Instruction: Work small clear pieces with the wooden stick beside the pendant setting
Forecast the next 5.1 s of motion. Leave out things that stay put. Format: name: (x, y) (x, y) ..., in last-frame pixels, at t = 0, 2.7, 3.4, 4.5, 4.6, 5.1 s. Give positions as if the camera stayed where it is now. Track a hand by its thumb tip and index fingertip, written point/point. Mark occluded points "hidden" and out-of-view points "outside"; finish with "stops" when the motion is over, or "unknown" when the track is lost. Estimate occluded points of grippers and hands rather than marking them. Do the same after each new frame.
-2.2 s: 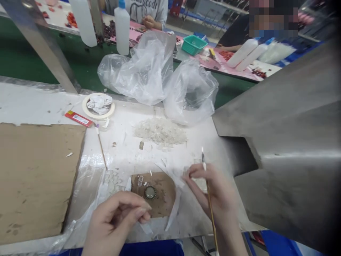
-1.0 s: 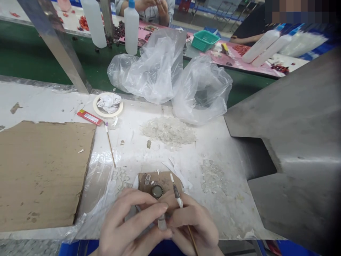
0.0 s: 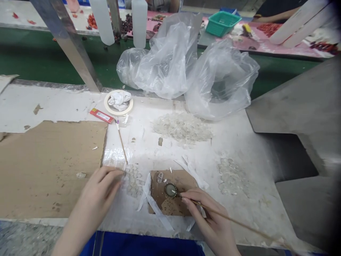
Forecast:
double-ended wooden brush stick: (234, 221) (275, 252) (242, 212) (267, 255) outside (235, 232)
small clear plastic piece: hidden (175, 221) (165, 206) (172, 215) (172, 216) (168, 214)
left hand: (118, 177)/(123, 176) (178, 220)/(179, 216) (170, 204)/(167, 201) (180, 215)/(175, 210) (181, 217)/(175, 211) (179, 213)/(169, 212)
right hand: (185, 196)/(180, 197) (209, 225)/(199, 240) (186, 193)/(183, 201) (209, 227)/(198, 236) (213, 230)/(199, 234) (184, 198)/(179, 204)

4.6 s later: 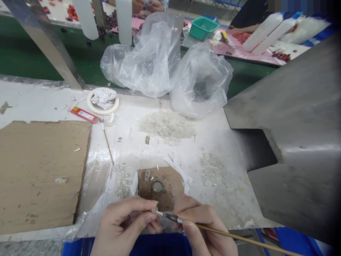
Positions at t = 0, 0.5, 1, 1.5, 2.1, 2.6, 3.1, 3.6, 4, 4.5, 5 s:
double-ended wooden brush stick: (234, 236) (212, 218) (238, 238) (230, 244) (257, 225) (220, 196) (215, 184) (241, 204) (201, 230) (201, 231) (194, 231)
small clear plastic piece: (154, 211) (150, 210) (153, 213) (156, 216) (156, 212) (156, 209) (156, 206) (157, 203) (164, 205) (166, 229) (164, 233)
small clear plastic piece: hidden hidden hidden hidden hidden hidden hidden (208, 182) (170, 207) hidden hidden
right hand: (192, 219)/(179, 225) (169, 193)/(165, 199) (199, 223)/(186, 226) (190, 227)/(179, 231) (208, 210)/(198, 215) (211, 165)/(210, 168) (210, 164)/(213, 165) (208, 174)/(207, 174) (173, 212)/(170, 214) (169, 237)/(172, 237) (170, 235)/(171, 229)

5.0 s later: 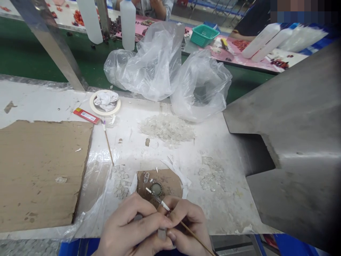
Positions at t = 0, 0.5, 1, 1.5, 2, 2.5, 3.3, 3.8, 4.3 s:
double-ended wooden brush stick: (191, 232) (202, 225) (200, 222) (211, 220) (216, 204) (217, 216) (216, 215) (228, 237) (227, 240)
small clear plastic piece: (162, 234) (154, 228) (155, 231) (148, 218) (144, 212) (141, 204) (146, 207) (153, 219) (154, 224)
left hand: (169, 240)/(172, 223) (170, 243)/(166, 223) (171, 246)/(176, 220) (173, 220)/(164, 190) (157, 215)/(156, 204) (154, 206)/(151, 197) (150, 210)/(158, 199) (169, 214)/(164, 197) (160, 227)/(170, 214)
right hand: (167, 236)/(169, 230) (182, 212)/(172, 211) (191, 214)/(176, 216) (203, 192)/(182, 191) (222, 194)/(204, 172) (216, 198)/(180, 202) (199, 193)/(180, 208) (239, 219)/(206, 247) (240, 225)/(202, 254)

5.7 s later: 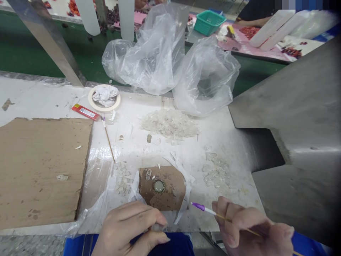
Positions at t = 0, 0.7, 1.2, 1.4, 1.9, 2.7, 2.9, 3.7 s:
double-ended wooden brush stick: (250, 232) (265, 207) (272, 195) (236, 213) (210, 230) (261, 240) (256, 242) (265, 247)
small clear plastic piece: (157, 228) (63, 167) stops
small clear plastic piece: hidden hidden (126, 180) (145, 202) (153, 206) (160, 219) (162, 222) (164, 222)
left hand: (167, 228)/(168, 230) (104, 171)/(115, 167) (120, 179)/(127, 179) (141, 202)/(151, 198) (151, 208)/(159, 201) (158, 218)/(160, 216) (160, 225)/(168, 222) (160, 220)/(167, 220)

